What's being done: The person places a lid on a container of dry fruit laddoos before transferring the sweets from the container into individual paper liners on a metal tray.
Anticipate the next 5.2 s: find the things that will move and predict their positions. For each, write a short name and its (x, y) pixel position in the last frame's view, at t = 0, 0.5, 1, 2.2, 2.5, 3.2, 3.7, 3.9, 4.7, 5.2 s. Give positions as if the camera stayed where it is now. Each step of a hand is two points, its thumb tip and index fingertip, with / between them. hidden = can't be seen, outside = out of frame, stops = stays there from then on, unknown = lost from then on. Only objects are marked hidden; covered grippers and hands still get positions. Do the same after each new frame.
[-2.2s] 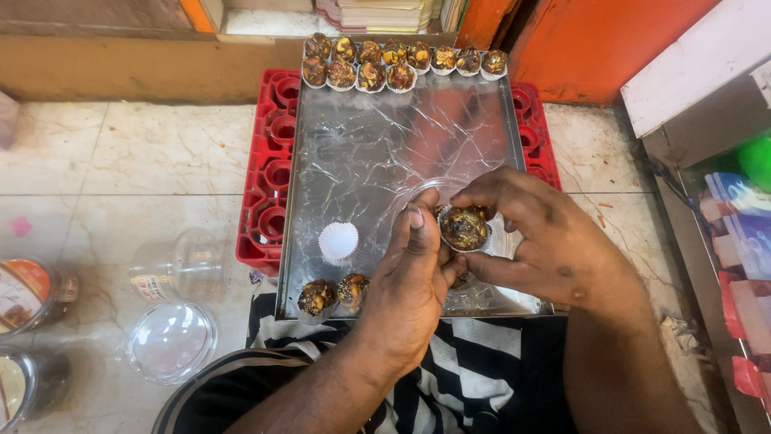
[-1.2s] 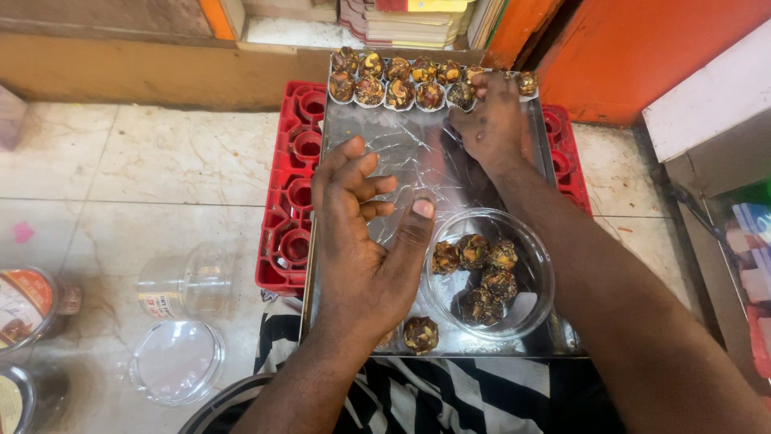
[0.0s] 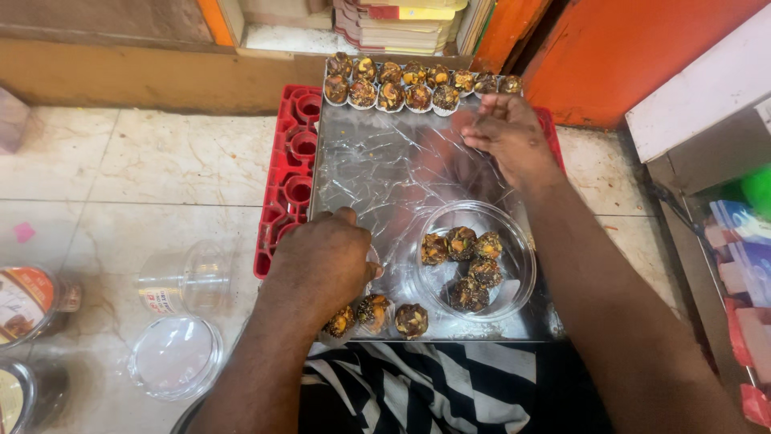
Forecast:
stack of white paper liners: (371, 257) (370, 233) (383, 238) (404, 230) (413, 219) (400, 234) (411, 223) (411, 221) (379, 238) hidden
white paper liner: hidden hidden hidden hidden hidden (491, 207) (484, 200) (482, 203) (473, 209) (416, 213)
left hand: (375, 268)/(360, 254) (350, 256)/(354, 252) (376, 254)/(361, 247) (393, 241)/(378, 240) (415, 236)/(406, 230) (392, 267)/(375, 245) (404, 268)/(404, 238) (403, 246)/(402, 237) (425, 250)/(400, 205) (415, 207)/(399, 176)
right hand: (471, 117)/(480, 98) (554, 170)/(557, 157) (506, 211)/(512, 204) (476, 237)/(482, 214) (451, 254)/(453, 222) (484, 238)/(502, 219) (482, 227)/(493, 212) (481, 230)/(491, 212) (488, 238)/(485, 216) (461, 265)/(464, 229)

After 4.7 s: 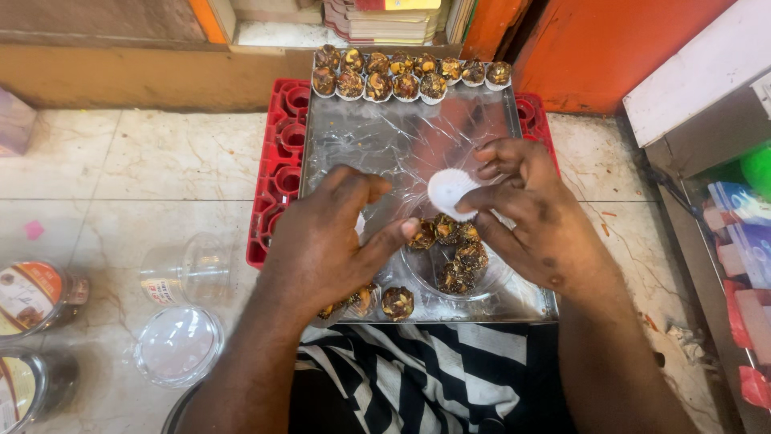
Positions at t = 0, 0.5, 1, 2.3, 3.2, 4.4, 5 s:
dry fruit laddoo: (447, 228) (447, 228) (447, 228) (447, 228) (446, 229) (550, 176) (559, 165)
dry fruit laddoo with orange nuts: (422, 235) (422, 235) (422, 246) (542, 139) (431, 245) stops
white paper liner: (452, 193) (397, 198) (378, 194) (370, 192) (375, 194) (373, 194) (378, 199)
left hand: (405, 234)/(381, 191) (395, 192)/(380, 163) (395, 194)/(392, 164) (384, 189)/(380, 166) (388, 189)/(386, 169) (389, 189)/(385, 169) (393, 196)/(391, 176)
right hand: (467, 221)/(462, 198) (446, 250)/(448, 215) (422, 271)/(422, 224) (573, 126)/(554, 135) (450, 239)/(440, 210) (565, 122)/(562, 148) (592, 125)/(569, 142)

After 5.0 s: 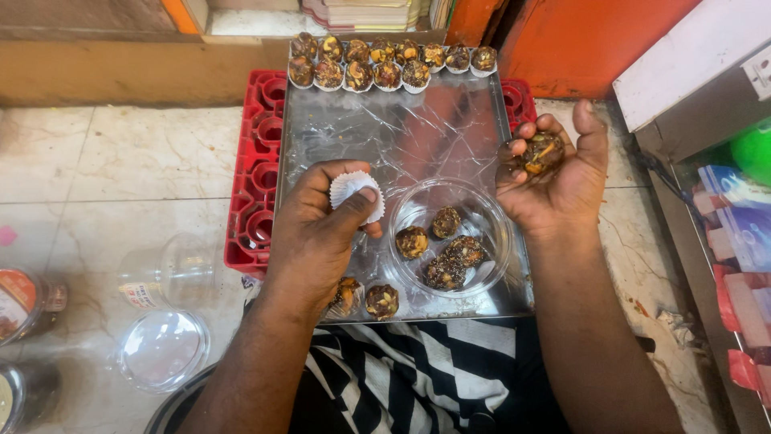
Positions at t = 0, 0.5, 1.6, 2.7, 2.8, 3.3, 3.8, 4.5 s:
dry fruit laddoo: (542, 153) (524, 143) (559, 160) (478, 192) (465, 205) (431, 226) (436, 216) (444, 80)
white paper liner: (355, 195) (357, 193) (379, 188) (438, 215) (436, 218) (431, 244) (456, 226) (434, 87)
left hand: (371, 192)/(369, 171) (370, 189)/(368, 167) (368, 189)/(368, 161) (407, 204)/(423, 185) (410, 206)/(431, 188) (402, 207)/(435, 197) (399, 206)/(415, 186) (445, 227)/(405, 170)
right hand: (578, 109)/(554, 128) (562, 102)/(535, 119) (589, 101)/(569, 152) (468, 216)/(470, 174) (456, 225)/(458, 181) (437, 255)/(437, 202) (442, 249)/(443, 190) (450, 99)/(454, 59)

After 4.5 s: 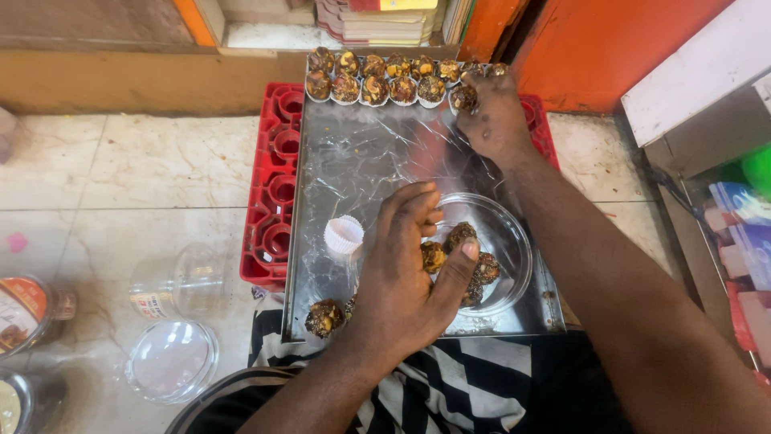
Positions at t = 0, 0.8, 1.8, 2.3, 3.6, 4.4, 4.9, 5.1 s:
dry fruit laddoo with orange nuts: (431, 257) (431, 257) (431, 257) (431, 257) (510, 233) (512, 199) (447, 275) (447, 275)
stack of white paper liners: (343, 235) (343, 235) (340, 228) (350, 239) (393, 250) stops
white paper liner: hidden hidden hidden hidden (336, 270) (341, 262) (348, 260) (347, 258)
left hand: (470, 246)/(430, 189) (465, 238)/(429, 186) (315, 244)/(324, 240) (356, 252)/(332, 246) (322, 230)/(328, 212) (324, 249)/(327, 241) (328, 246)/(329, 239) (328, 242)/(328, 239)
right hand: (465, 116)/(470, 78) (470, 109)/(474, 75) (553, 148)/(556, 141) (465, 287)/(472, 256) (501, 222)/(499, 200) (529, 168)/(502, 160) (473, 241)/(463, 227) (488, 273)/(489, 243)

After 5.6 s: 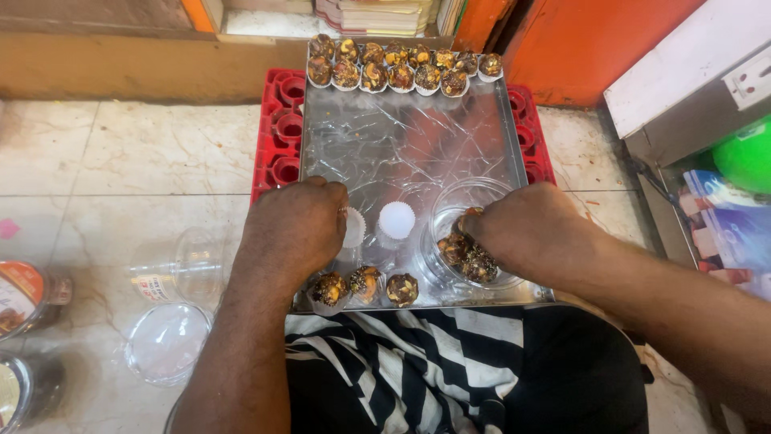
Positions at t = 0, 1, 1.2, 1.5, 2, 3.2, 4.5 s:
dry fruit laddoo: (469, 221) (578, 172) (568, 160) (552, 143) (606, 181) (613, 151) (553, 183)
white paper liner: (353, 227) (400, 211) (411, 213) (407, 211) (413, 215) (392, 191) (469, 202)
left hand: (337, 211)/(333, 210) (391, 201)/(382, 191) (404, 200)/(394, 191) (399, 198)/(390, 191) (404, 204)/(394, 199) (397, 187)/(389, 173) (429, 198)/(443, 187)
right hand: (500, 238)/(482, 229) (622, 138)/(608, 145) (669, 136)/(612, 185) (600, 115)/(576, 137) (635, 126)/(611, 176) (653, 117)/(598, 130) (531, 207)/(556, 167)

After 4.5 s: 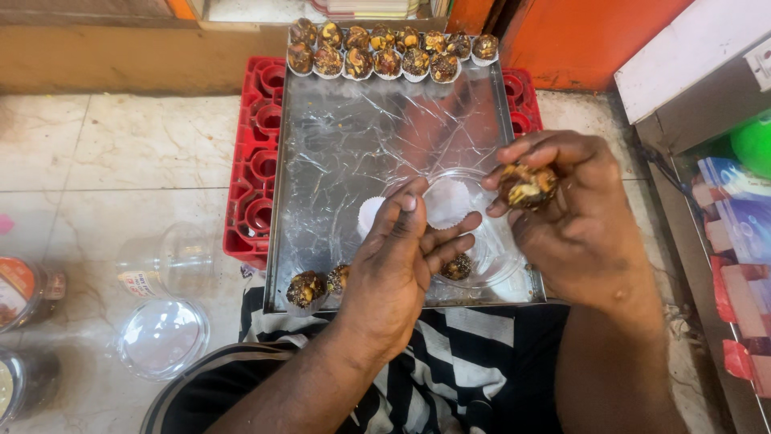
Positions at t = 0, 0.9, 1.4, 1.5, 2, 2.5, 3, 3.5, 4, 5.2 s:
dry fruit laddoo with orange nuts: (429, 238) (429, 238) (429, 238) (429, 238) (429, 238) (429, 238) (429, 238) (429, 238) (429, 238) (558, 141)
dry fruit laddoo: (526, 186) (459, 220) (502, 133) (497, 103) (477, 73) (471, 67) stops
white paper liner: (447, 203) (457, 238) (485, 137) (484, 105) (467, 78) stops
left hand: (404, 198)/(427, 184) (407, 211)/(456, 200) (428, 210)/(432, 190) (427, 209)/(424, 182) (427, 214)/(415, 179) (430, 214)/(417, 181) (317, 153)/(308, 139) (370, 236)/(372, 231) (384, 234)/(362, 228) (381, 195)/(365, 188)
right hand: (514, 208)/(539, 165) (458, 272)/(455, 207) (499, 165)/(501, 134) (491, 124)/(501, 92) (471, 89)/(494, 65) (479, 89)/(487, 59) (480, 93)/(485, 65) (573, 97)/(575, 99) (527, 122)/(527, 121) (574, 97)/(567, 112)

